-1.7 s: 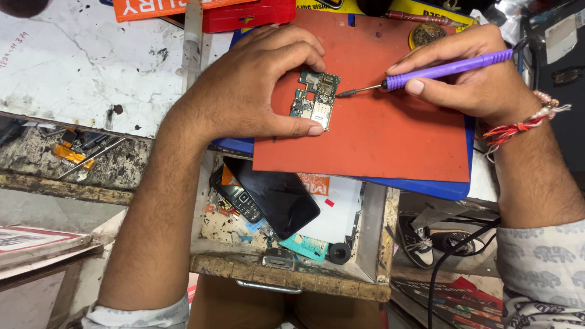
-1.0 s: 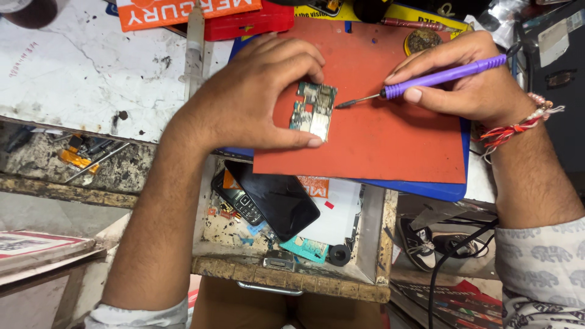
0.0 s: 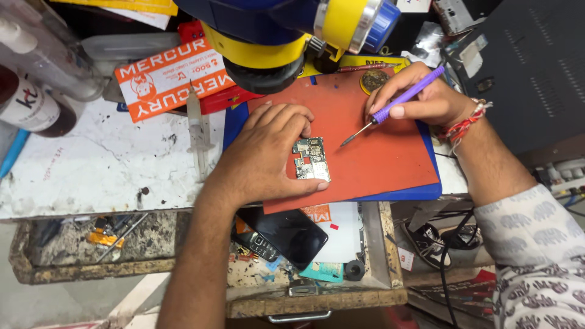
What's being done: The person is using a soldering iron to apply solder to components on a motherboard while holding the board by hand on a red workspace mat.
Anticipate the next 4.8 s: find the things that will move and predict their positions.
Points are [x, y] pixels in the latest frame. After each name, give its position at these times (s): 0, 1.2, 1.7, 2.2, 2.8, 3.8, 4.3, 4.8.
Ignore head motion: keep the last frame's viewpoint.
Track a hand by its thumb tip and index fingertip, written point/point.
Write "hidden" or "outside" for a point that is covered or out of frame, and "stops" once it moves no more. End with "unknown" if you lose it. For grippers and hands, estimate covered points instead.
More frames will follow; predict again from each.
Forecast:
small phone motherboard: [312, 160] [307, 166] [308, 164] [306, 166] [328, 161] [320, 163] [317, 167] [316, 166]
purple soldering iron: [396, 104] [383, 106] [379, 97] [376, 101] [387, 100] [409, 148] [404, 157] [374, 200]
left hand: [319, 187]/[305, 133] [317, 190]/[304, 139] [319, 182]/[296, 137] [309, 173]/[286, 146] [314, 158]/[297, 151] [318, 187]/[305, 144] [324, 192]/[307, 145] [331, 195]/[303, 143]
right hand: [393, 115]/[376, 111] [382, 114]/[363, 111] [376, 101]/[362, 101] [372, 107]/[355, 110] [380, 97]/[365, 103] [395, 155]/[384, 147] [390, 157]/[381, 148] [367, 194]/[370, 176]

